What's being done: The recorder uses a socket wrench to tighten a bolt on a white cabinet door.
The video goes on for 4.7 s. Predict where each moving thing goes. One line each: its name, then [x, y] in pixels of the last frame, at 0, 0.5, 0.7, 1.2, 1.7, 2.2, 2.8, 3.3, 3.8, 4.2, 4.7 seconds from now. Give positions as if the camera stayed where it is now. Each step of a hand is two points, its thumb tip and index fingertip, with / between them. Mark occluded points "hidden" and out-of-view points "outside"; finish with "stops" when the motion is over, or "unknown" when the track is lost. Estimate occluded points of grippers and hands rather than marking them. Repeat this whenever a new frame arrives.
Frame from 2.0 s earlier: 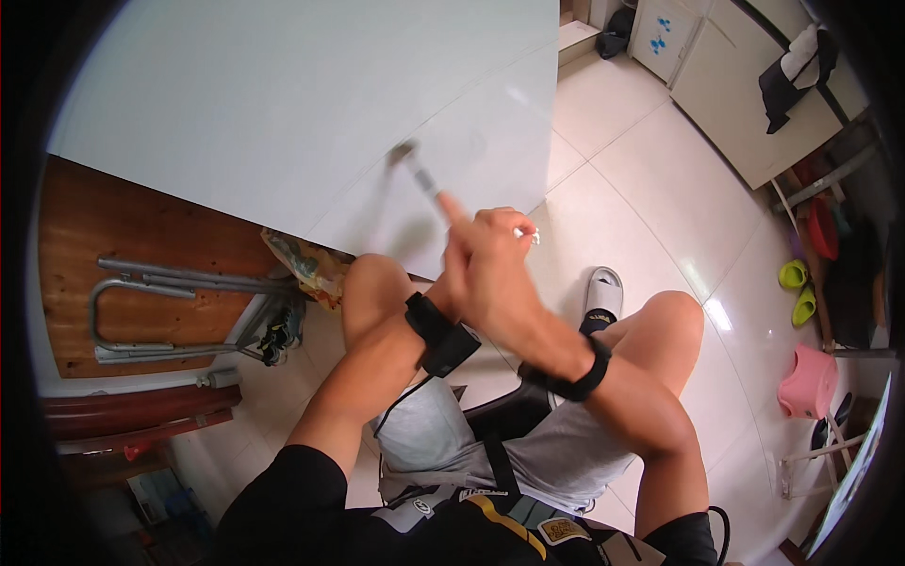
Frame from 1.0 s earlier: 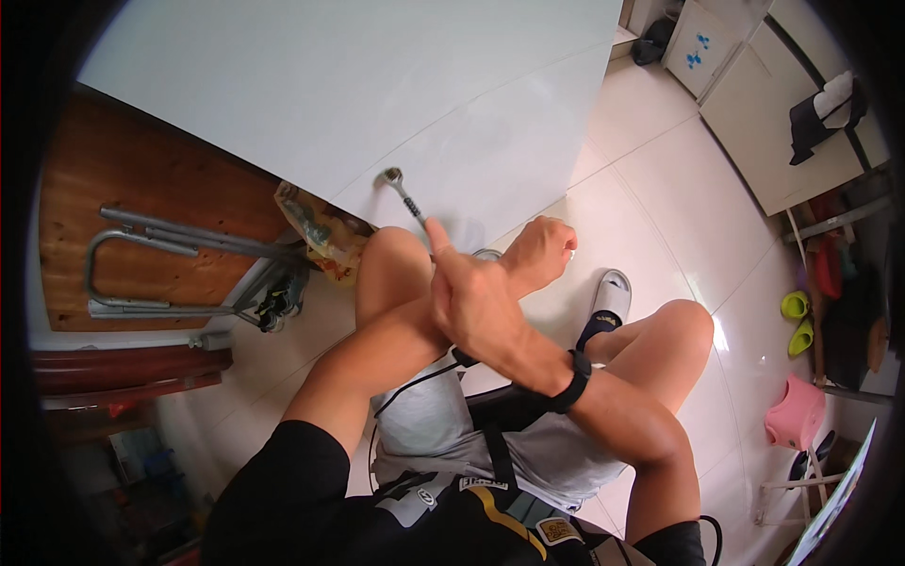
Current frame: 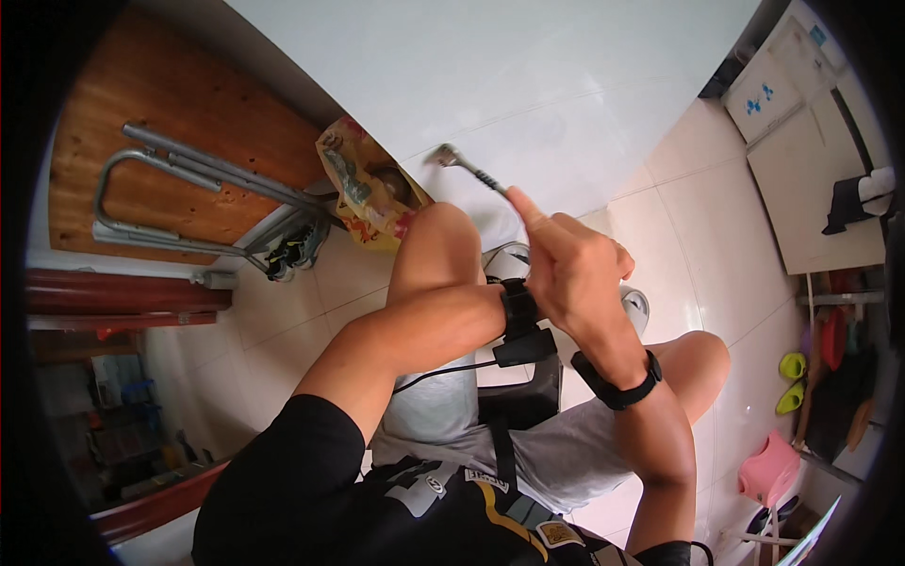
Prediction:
metal socket wrench: [484, 177] [454, 184] [487, 176] [514, 174] [483, 178] [551, 164] [628, 138] [627, 138] [596, 127] [686, 125] [672, 118]
left hand: [616, 281]/[621, 277] [620, 276]/[625, 269] [619, 273]/[625, 267] [623, 275]/[630, 266] [625, 273]/[632, 263] [634, 264]/[641, 253] [638, 276]/[644, 256] [637, 277]/[648, 251] [608, 269]/[621, 250] [615, 276]/[620, 277] [609, 271]/[611, 271]
right hand: [539, 238]/[508, 189] [517, 242]/[484, 205] [542, 239]/[519, 195] [560, 234]/[534, 195] [555, 239]/[520, 196] [591, 243]/[577, 198] [638, 208]/[643, 225] [630, 192]/[633, 163] [603, 189]/[603, 157] [673, 176]/[663, 176] [670, 163]/[675, 141]

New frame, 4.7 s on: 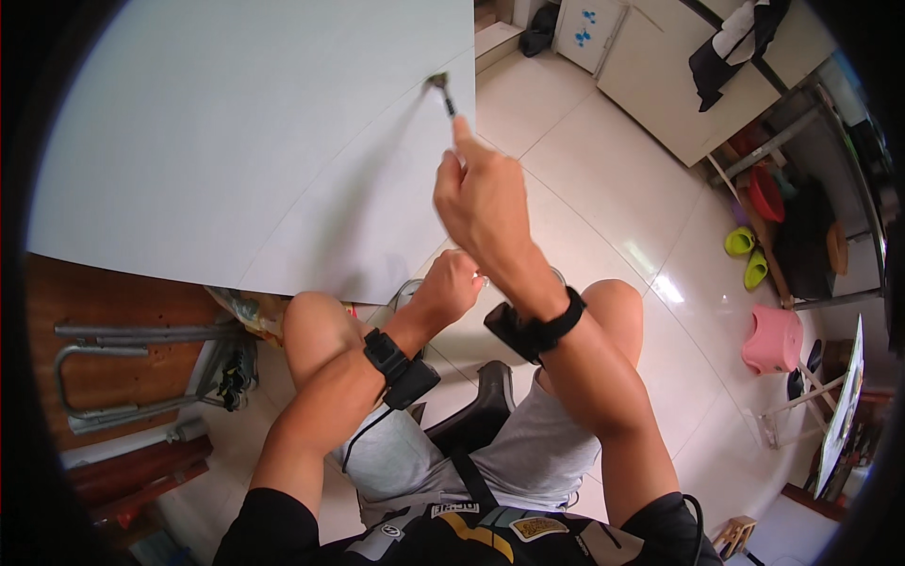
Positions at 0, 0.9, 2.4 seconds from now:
metal socket wrench: [450, 105] [474, 100] [363, 196]
left hand: [480, 271]/[483, 270] [479, 274]/[490, 260] [498, 271]/[500, 253]
right hand: [465, 149]/[467, 123] [481, 150]/[485, 120] [404, 258]/[390, 222]

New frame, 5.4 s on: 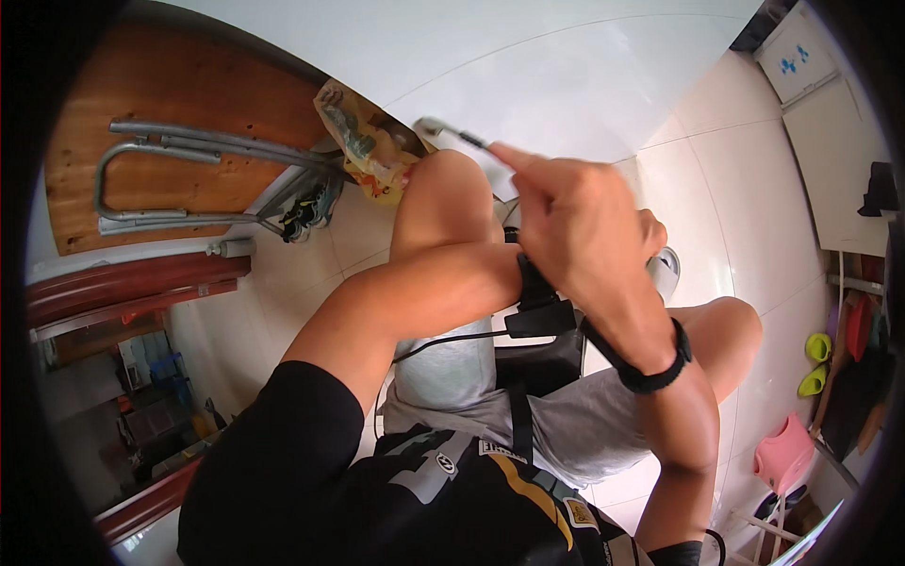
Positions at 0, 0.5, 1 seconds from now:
metal socket wrench: [471, 140] [547, 117] [508, 145]
right hand: [531, 185]/[505, 155] [586, 167]/[566, 139] [567, 175]/[543, 150]

